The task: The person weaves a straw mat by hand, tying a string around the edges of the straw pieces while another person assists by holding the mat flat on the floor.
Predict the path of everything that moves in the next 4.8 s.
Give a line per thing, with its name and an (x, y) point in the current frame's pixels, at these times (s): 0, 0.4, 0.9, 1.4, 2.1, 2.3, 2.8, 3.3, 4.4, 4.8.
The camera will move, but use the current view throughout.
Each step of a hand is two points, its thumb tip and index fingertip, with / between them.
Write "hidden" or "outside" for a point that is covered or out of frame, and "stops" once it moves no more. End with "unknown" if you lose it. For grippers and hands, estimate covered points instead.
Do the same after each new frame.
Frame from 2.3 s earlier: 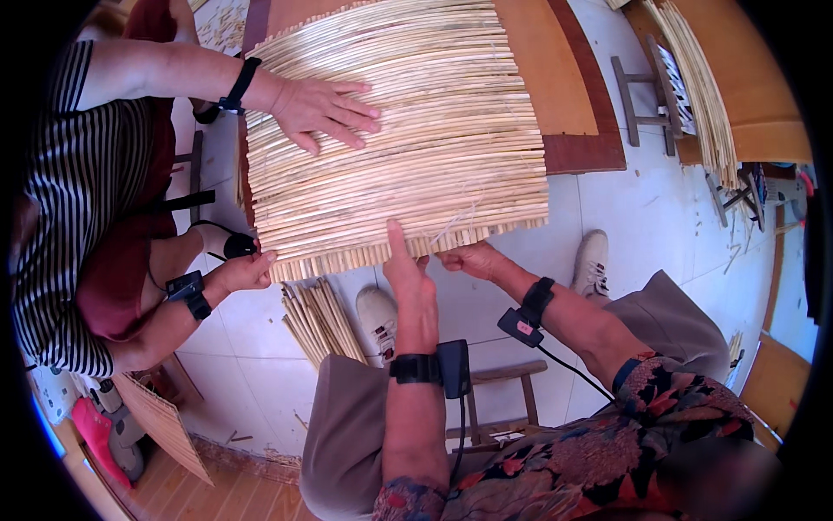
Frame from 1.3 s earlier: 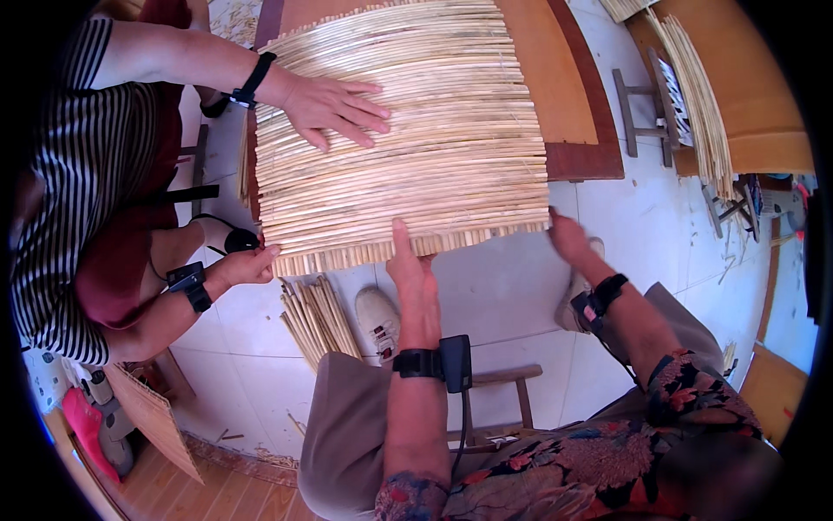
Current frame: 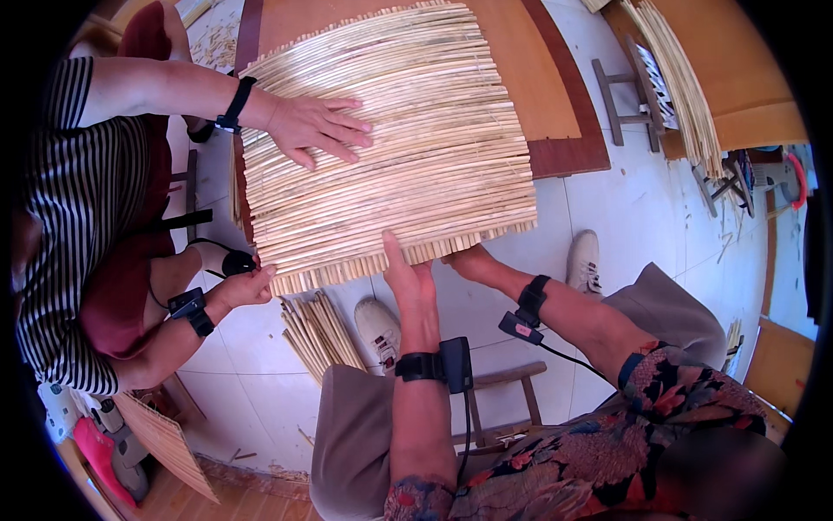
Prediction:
left hand: (387, 234)/(388, 226) (389, 234)/(389, 227) (360, 245)/(373, 235) (359, 245)/(363, 234) (372, 242)/(376, 236) (371, 238)/(376, 233) (374, 241)/(373, 236) (369, 240)/(371, 238) (371, 240)/(368, 238) (374, 242)/(364, 241)
right hand: (443, 257)/(437, 243) (438, 248)/(432, 239) (448, 265)/(452, 269) (473, 254)/(467, 257) (426, 243)/(425, 250) (419, 235)/(422, 243) (423, 239)/(429, 244) unknown

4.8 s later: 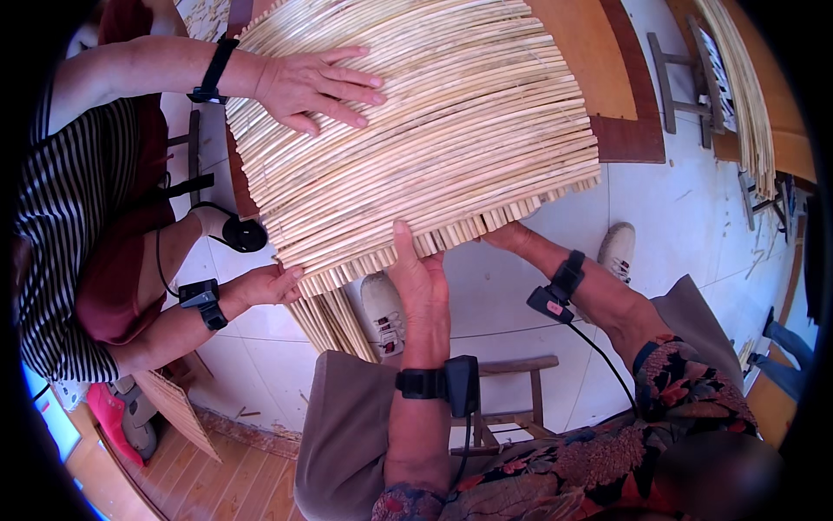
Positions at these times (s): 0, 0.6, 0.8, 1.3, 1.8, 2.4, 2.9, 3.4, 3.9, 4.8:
straw mat: (410, 128) (408, 129) (405, 132) (407, 131) (407, 131) (407, 107) (401, 111) (399, 106) stops
white string: hidden hidden hidden hidden hidden hidden (427, 221) (573, 26) (446, 164) (428, 38)
left hand: (401, 225)/(388, 215) (397, 224)/(396, 211) (397, 226)/(395, 212) (396, 227)/(394, 212) (395, 228)/(399, 216) (407, 216)/(414, 208) (417, 208)/(424, 203) (419, 206)/(423, 198) stops

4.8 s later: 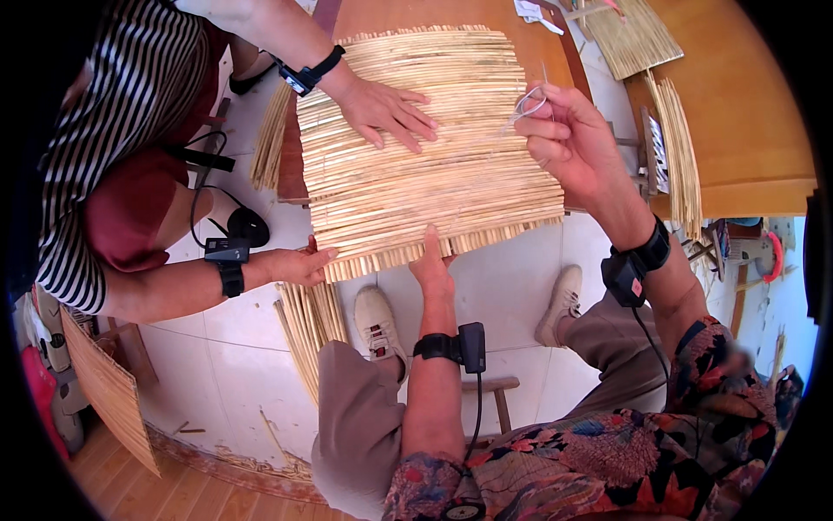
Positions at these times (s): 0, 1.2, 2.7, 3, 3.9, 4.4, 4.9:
white string: (527, 107) (511, 169) (508, 162) stops
metal sewing needle: (544, 78) (447, 213) (440, 223) (438, 222) (430, 222) hidden hidden
left hand: (431, 226)/(424, 224) (395, 231)/(390, 229) stops
right hand: (550, 86)/(546, 95) (457, 218)/(460, 216) (458, 225)/(445, 219) (454, 218)/(443, 218) (450, 223)/(448, 220) (456, 219)/(453, 216) (450, 221)/(448, 219)

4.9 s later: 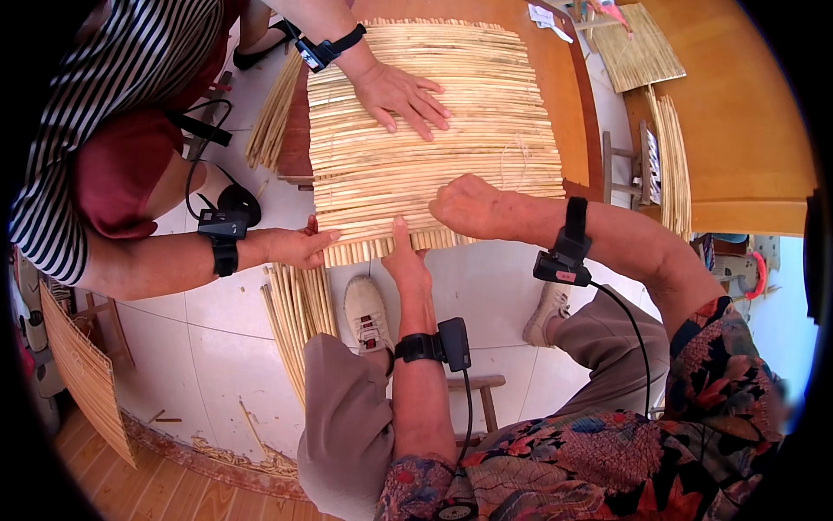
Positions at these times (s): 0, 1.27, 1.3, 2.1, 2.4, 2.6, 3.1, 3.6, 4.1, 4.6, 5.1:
straw mat: (435, 138) (440, 140) (443, 140) (436, 154) stops
white string: (514, 162) (517, 185) (517, 185) (517, 185) (511, 184) (507, 186) (503, 188) (500, 192) (493, 202) stops
right hand: (454, 214)/(452, 211) (477, 287)/(475, 282) (483, 292)/(482, 288) (427, 231)/(432, 217) (435, 234)/(437, 218) (431, 239)/(434, 224) (423, 241)/(426, 226) (422, 242)/(425, 228) (416, 251)/(420, 238) (421, 253)/(425, 240) (433, 251)/(438, 237)

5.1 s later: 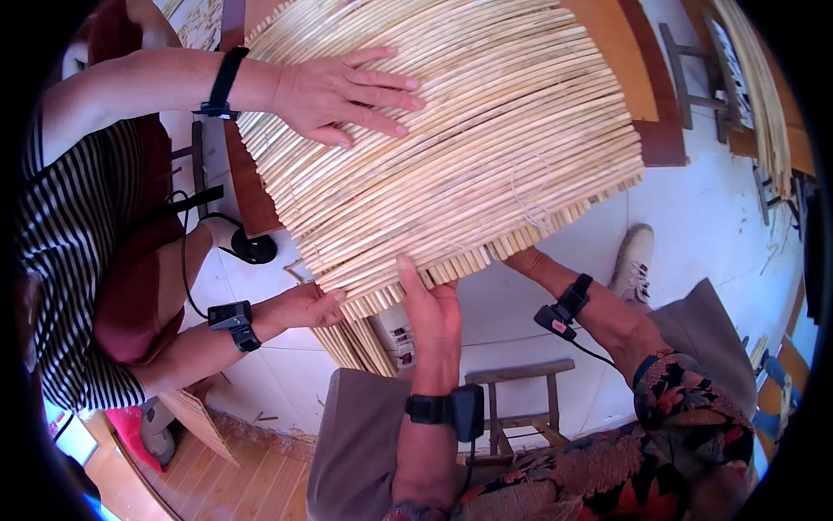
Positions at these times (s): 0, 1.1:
straw mat: (435, 141) (435, 118)
white string: (531, 190) (579, 219)
right hand: (477, 238)/(481, 217) (643, 206)/(636, 207)

